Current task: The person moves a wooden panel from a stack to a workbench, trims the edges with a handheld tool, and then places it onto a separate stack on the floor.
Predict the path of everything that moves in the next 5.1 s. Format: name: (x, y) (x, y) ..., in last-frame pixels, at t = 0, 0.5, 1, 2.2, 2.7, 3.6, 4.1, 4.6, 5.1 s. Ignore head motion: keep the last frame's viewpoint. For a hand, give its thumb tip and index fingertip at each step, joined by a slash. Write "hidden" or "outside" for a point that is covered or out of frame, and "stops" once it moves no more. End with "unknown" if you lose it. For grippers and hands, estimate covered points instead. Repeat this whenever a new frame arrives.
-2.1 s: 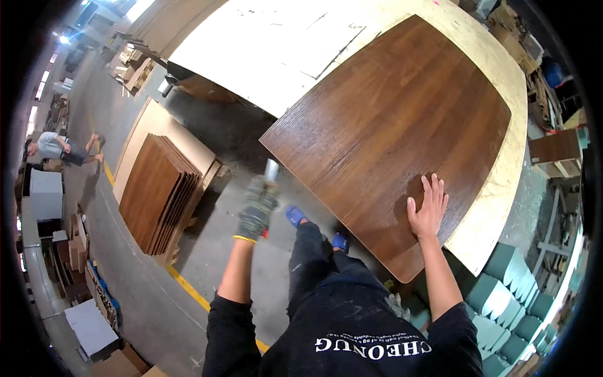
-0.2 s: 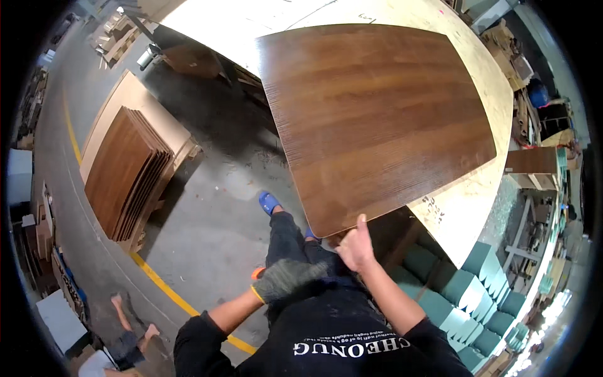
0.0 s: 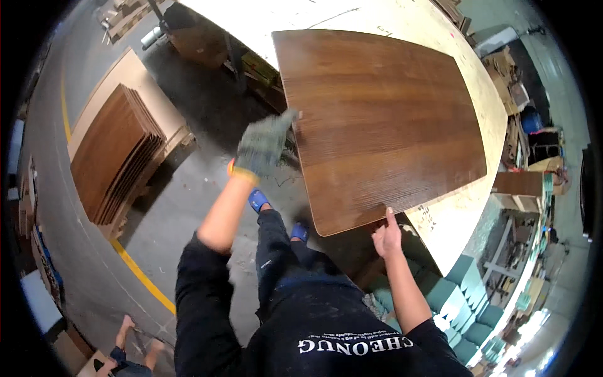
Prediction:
dark brown wooden panel: (380, 123) (379, 123) (363, 133) (360, 112) (365, 112) (369, 117) (364, 130) (383, 143) (371, 149)
orange utility knife: (236, 164) (259, 280) (248, 255) (176, 111) hidden hidden (289, 201) (287, 220) (286, 240)
left hand: (283, 134)/(295, 114) (298, 254)/(301, 249) (228, 220)/(225, 211) (201, 127)/(225, 122) (221, 101)/(233, 79) (244, 95)/(247, 82) (297, 164)/(295, 143) (291, 133)/(298, 115) (308, 218)/(316, 198)
right hand: (389, 210)/(379, 208) (396, 200)/(390, 200) (393, 206)/(383, 201) (373, 206)/(361, 210) (374, 208)/(364, 208) (418, 287)/(397, 276) (407, 247)/(395, 245) (407, 265)/(390, 255) (382, 248)/(364, 235)

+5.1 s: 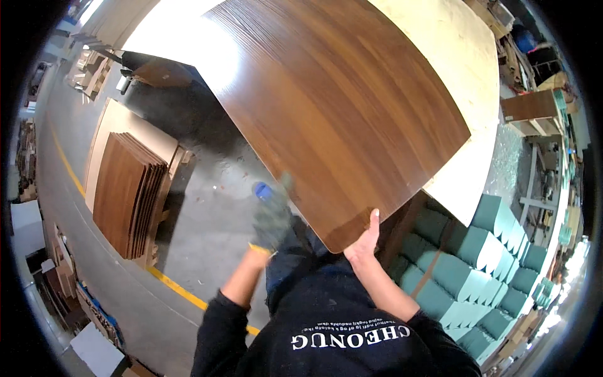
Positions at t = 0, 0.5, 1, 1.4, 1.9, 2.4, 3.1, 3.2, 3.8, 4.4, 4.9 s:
dark brown wooden panel: (334, 108) (325, 116) (310, 119) (303, 93) (323, 94) (326, 103) (324, 101) (324, 101) (302, 104) (320, 102) (321, 103)
orange utility knife: (269, 227) (273, 246) (230, 249) (213, 250) (189, 251) (171, 137) hidden hidden hidden hidden (299, 292)
left hand: (284, 199)/(285, 177) (261, 195)/(260, 188) (223, 202)/(217, 196) (204, 130)/(203, 123) (184, 216)/(196, 217) (204, 146)/(223, 130) (202, 232)/(210, 216) (197, 202)/(195, 182) (275, 212)/(269, 190) (258, 196)/(247, 171) (304, 253)/(293, 236)
right hand: (378, 211)/(358, 201) (368, 216)/(363, 206) (426, 213)/(416, 207) (403, 234)/(404, 229) (414, 210)/(416, 218) (421, 211)/(418, 219) (420, 205)/(419, 216) (420, 204)/(416, 216) (385, 188)/(370, 189) (366, 175)/(365, 168) (342, 223)/(357, 183)

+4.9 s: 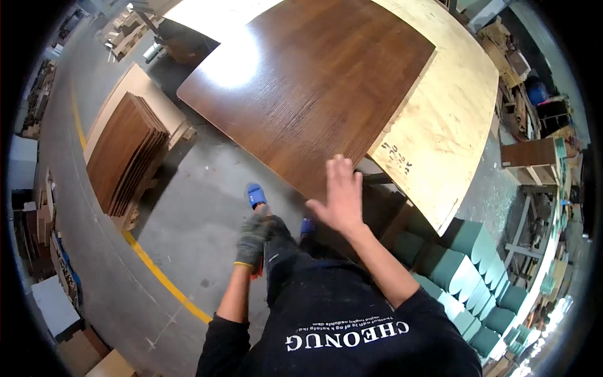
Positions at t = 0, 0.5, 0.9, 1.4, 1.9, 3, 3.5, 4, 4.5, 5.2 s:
dark brown wooden panel: (316, 85) (305, 72) (293, 52) (310, 49) (321, 60) (399, 22) (335, 96) (362, 97) (375, 101) (345, 104)
orange utility knife: (258, 264) (243, 292) (208, 271) (173, 171) (173, 115) (225, 27) (203, 94) (202, 121) (210, 145) (219, 224)
left hand: (272, 224)/(266, 207) (229, 270)/(236, 264) (195, 245)/(207, 242) (169, 148)/(176, 145) (199, 83)/(199, 83) outside (208, 65)/(212, 68) (202, 90)/(207, 92) (210, 116)/(212, 113) (225, 228)/(223, 213)
right hand: (313, 199)/(334, 161) (240, 141)/(230, 118) (189, 104)/(184, 87) (239, 142)/(236, 113) (331, 217)/(323, 205) (482, 334)/(495, 319) (345, 283)/(356, 255) (408, 199)/(414, 227) (384, 163)/(406, 154) (264, 176)/(257, 172)

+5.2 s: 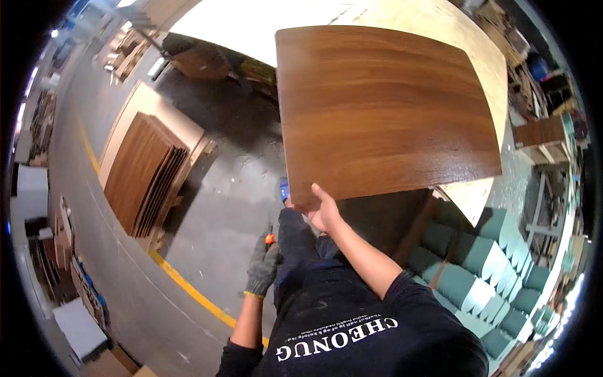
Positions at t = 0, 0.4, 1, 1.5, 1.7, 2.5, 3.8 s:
dark brown wooden panel: (382, 113) (373, 105) (375, 108) (377, 105) (376, 106) (397, 141) (416, 137)
orange utility knife: (269, 240) (280, 217) (274, 202) (269, 141) (268, 118) (284, 160) (291, 193)
left hand: (277, 245)/(271, 230) (284, 222)/(273, 205) (273, 207)/(267, 190) (269, 146)/(265, 132) (268, 122)/(265, 111) (287, 165)/(280, 150) (292, 200)/(286, 182)
right hand: (310, 188)/(300, 185) (307, 175)/(287, 179) (304, 180)/(290, 179) (303, 186)/(289, 186) (304, 190)/(290, 188) (386, 255)/(381, 249) (448, 264)/(437, 256)

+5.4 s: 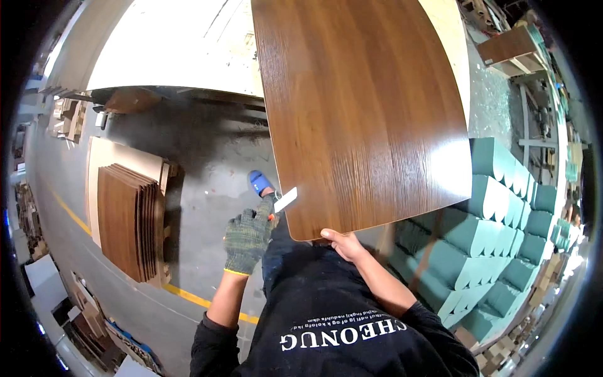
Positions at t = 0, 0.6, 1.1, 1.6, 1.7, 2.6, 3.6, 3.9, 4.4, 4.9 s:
dark brown wooden panel: (363, 113) (360, 105) (355, 104) (337, 112) (337, 113) (336, 106) (339, 72) (350, 74) stops
orange utility knife: (272, 215) (255, 102) (244, 82) (259, 182) (257, 181) (171, 115) (197, 145) (237, 194) (237, 154) (233, 79)
left hand: (272, 220)/(265, 204) (254, 110)/(249, 96) (243, 87)/(239, 79) (260, 189)/(250, 177) (258, 187)/(249, 178) (174, 117)/(169, 112) (200, 152)/(191, 144) (239, 201)/(230, 188) (236, 162)/(230, 148) (234, 87)/(229, 83)
right hand: (323, 233)/(320, 220) (323, 236)/(322, 224) (351, 252)/(349, 234) (435, 221)/(432, 223) (435, 221)/(435, 224) (443, 215)/(444, 216) (270, 136)/(243, 118) (321, 160)/(289, 144) (332, 169)/(298, 153) (330, 176)/(298, 157)

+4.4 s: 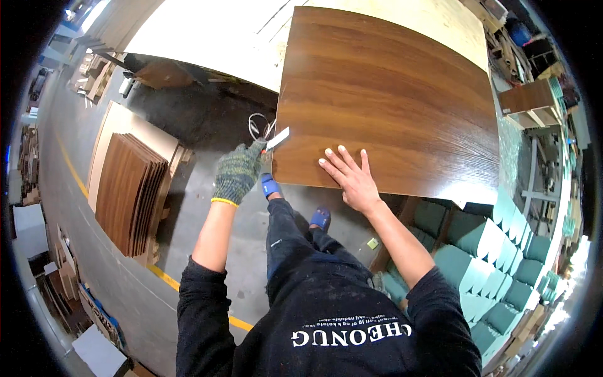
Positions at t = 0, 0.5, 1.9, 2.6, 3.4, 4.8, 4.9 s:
dark brown wooden panel: (386, 104) (386, 103) hidden (399, 110) (406, 113) (416, 136) (416, 131)
orange utility knife: (265, 150) (277, 80) (306, 127) (282, 77) (215, 176) (262, 148) (269, 144)
left hand: (263, 157)/(259, 143) (276, 87)/(271, 82) (306, 135)/(303, 122) (282, 80)/(277, 73) (222, 183)/(211, 175) (347, 191)/(351, 177) (283, 123)/(285, 113)

